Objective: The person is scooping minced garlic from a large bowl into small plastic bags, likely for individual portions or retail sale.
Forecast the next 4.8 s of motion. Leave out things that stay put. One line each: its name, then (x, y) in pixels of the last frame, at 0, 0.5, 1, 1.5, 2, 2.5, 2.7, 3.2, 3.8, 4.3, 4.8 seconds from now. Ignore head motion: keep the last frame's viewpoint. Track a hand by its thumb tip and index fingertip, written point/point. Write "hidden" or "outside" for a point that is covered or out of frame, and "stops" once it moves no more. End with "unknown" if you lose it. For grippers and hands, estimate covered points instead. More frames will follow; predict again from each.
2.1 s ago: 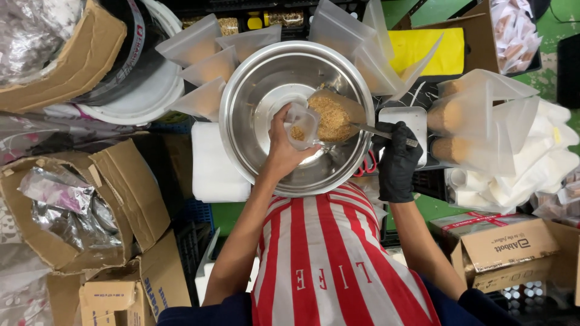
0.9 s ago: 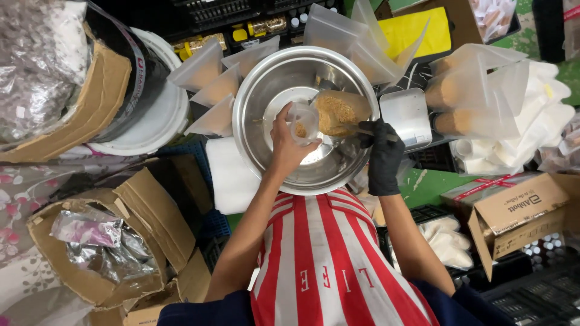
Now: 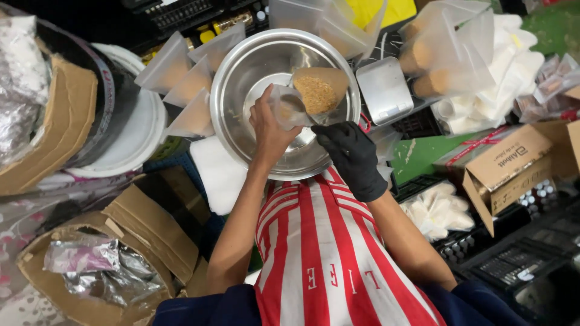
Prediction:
small translucent pouch of minced garlic: (287, 109) (282, 114) (283, 114) (299, 105) (340, 120) (426, 67) (424, 71) (418, 71) (416, 74) (423, 75) (393, 104)
long metal spoon: (315, 124) (333, 107) (351, 98) (357, 113) (402, 77) (528, 44) (521, 49) (527, 30) (518, 42) (509, 71) (447, 58)
left hand: (303, 130)/(271, 84) (301, 132)/(265, 93) (305, 127)/(264, 96) (316, 123)/(276, 87) (363, 138)/(322, 87) (432, 87)/(424, 41) (425, 94)/(424, 46) (399, 108)/(407, 50) (398, 107)/(415, 51) (428, 116)/(423, 42) (418, 134)/(383, 75)
right hand: (318, 135)/(317, 133) (342, 96)/(336, 100) (381, 84)/(368, 91) (383, 108)/(357, 115) (432, 62)/(410, 72) outside/(550, 52) outside/(540, 56) outside/(549, 37) outside/(546, 47) outside (514, 48)/(477, 58)

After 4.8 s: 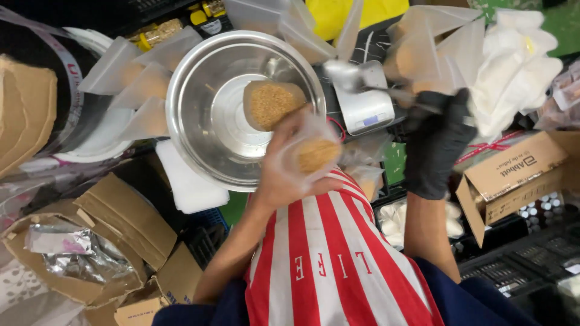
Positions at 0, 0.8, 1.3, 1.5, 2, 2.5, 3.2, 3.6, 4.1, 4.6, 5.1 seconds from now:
small translucent pouch of minced garlic: (311, 151) (223, 137) (229, 128) (239, 122) (244, 122) (253, 136) (384, 90) (384, 95) (384, 95) (387, 95) (375, 110)
long metal spoon: (394, 93) (310, 116) (313, 113) (287, 131) (283, 139) (285, 142) (458, 100) (451, 90) (447, 95) (456, 104) (509, 138)
left hand: (337, 185)/(307, 116) (262, 160)/(197, 112) (265, 146)/(206, 107) (271, 140)/(212, 100) (271, 137)/(224, 99) (272, 156)/(236, 106) (393, 122)/(380, 62) (366, 144)/(351, 93) (357, 129)/(344, 95) (402, 135)/(378, 57) (400, 138)/(368, 69)
right hand: (464, 94)/(425, 98) (337, 105)/(326, 112) (349, 104)/(336, 113) (311, 121)/(302, 134) (299, 143)/(293, 145) (305, 157)/(302, 152) (506, 128)/(476, 112) (503, 118)/(471, 102) (509, 113)/(476, 106) (523, 125)/(493, 124) outside/(549, 157)

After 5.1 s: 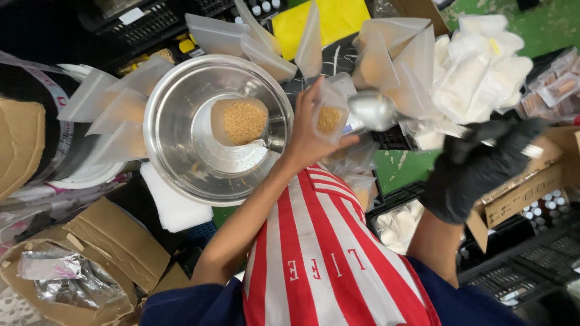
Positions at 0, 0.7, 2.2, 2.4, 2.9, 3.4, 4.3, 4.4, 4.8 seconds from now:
small translucent pouch of minced garlic: (330, 113) (222, 154) (209, 153) (308, 127) (354, 96) (352, 97) (345, 94) (337, 94) (345, 80)
long metal spoon: (440, 128) (239, 158) (299, 114) (388, 104) (441, 109) (429, 99) (437, 108) (438, 107) (430, 102)
left hand: (357, 139)/(320, 76) (257, 164)/(198, 122) (248, 182)/(209, 111) (326, 146)/(316, 95) (350, 121)/(348, 68) (337, 123)/(337, 76) (340, 103)/(337, 83) (332, 98)/(334, 98) (335, 87)/(339, 100)
right hand: (534, 130)/(478, 143) (253, 132)/(253, 146) (322, 118)/(318, 116) (443, 122)/(410, 115) (499, 131)/(464, 126) (493, 117)/(451, 113) (501, 126)/(461, 122) (502, 126)/(463, 122) (497, 120)/(454, 115)

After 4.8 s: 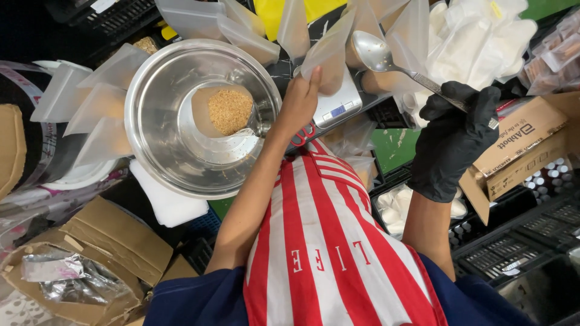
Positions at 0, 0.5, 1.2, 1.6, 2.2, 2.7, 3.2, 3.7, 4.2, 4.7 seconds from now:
small translucent pouch of minced garlic: (329, 60) (324, 65) (318, 67) (314, 68) (321, 71) (326, 73) (336, 83) stops
long metal spoon: (420, 79) (448, 90) (366, 148) (364, 146) (365, 155) (374, 175) (377, 172) (380, 173) (383, 170) (389, 155)
left hand: (318, 69)/(325, 82) (314, 71)/(320, 90) (306, 76)/(313, 90) (303, 76)/(310, 92) (311, 77)/(318, 93) (320, 76)/(324, 90) (330, 96)/(328, 69) (328, 104)/(318, 62) (332, 102)/(320, 68) (329, 116)/(319, 69)
right hand: (492, 95)/(446, 91) (520, 112)/(489, 98) (333, 118)/(333, 126) (327, 120)/(329, 136) (332, 130)/(332, 151) (335, 163)/(339, 172) (338, 162)/(343, 172) (338, 159)/(345, 172) (340, 158)/(347, 172) (379, 123)/(379, 149)

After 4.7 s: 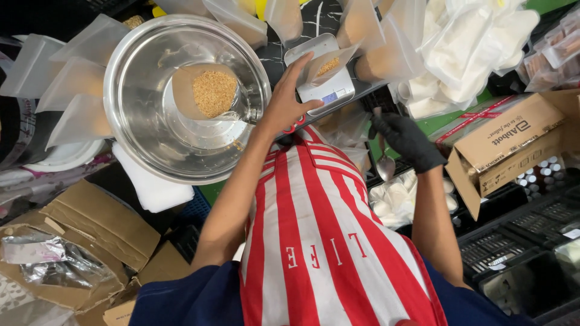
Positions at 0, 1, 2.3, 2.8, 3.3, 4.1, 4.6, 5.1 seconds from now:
small translucent pouch of minced garlic: (329, 66) (343, 72) (216, 102) (123, 146) (148, 143) (117, 127) (112, 148) (192, 168)
long metal spoon: (382, 147) (391, 141) (400, 59) (298, 86) (166, 149) (256, 102) (230, 106) (227, 106)
left hand: (322, 104)/(312, 53) (343, 116)/(353, 32) (278, 142)/(178, 49) (186, 166)/(63, 108) (178, 168)/(111, 105) (161, 145)/(85, 95) (162, 164)/(77, 108) (231, 216)/(183, 120)
right hand: (373, 113)/(372, 140) (391, 110)/(387, 138) (443, 40)/(422, 57) (365, 84)/(350, 88) (134, 146)/(132, 152) (255, 107)/(257, 113) (222, 127)/(209, 116) (314, 116)/(309, 129)

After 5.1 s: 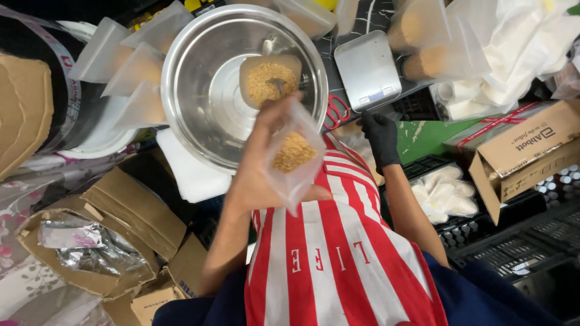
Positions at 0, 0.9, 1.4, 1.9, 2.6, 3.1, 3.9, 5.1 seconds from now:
small translucent pouch of minced garlic: (294, 154) (400, 98) (420, 59) (399, 45) (395, 52) (388, 62) (391, 60) (415, 70)
left hand: (326, 203)/(295, 106) (422, 112)/(406, 50) (413, 84)/(433, 14) (376, 70)/(385, 23) (374, 58)/(371, 58) (367, 71)/(362, 52) (357, 81)/(357, 67) (398, 65)/(381, 81)
right hand: (365, 112)/(357, 124) (385, 105)/(385, 114) (449, 30)/(451, 15) (449, 22)/(453, 16) (446, 38)/(445, 29) (435, 56)/(435, 36) (443, 60)/(448, 34) (443, 66)/(458, 35)

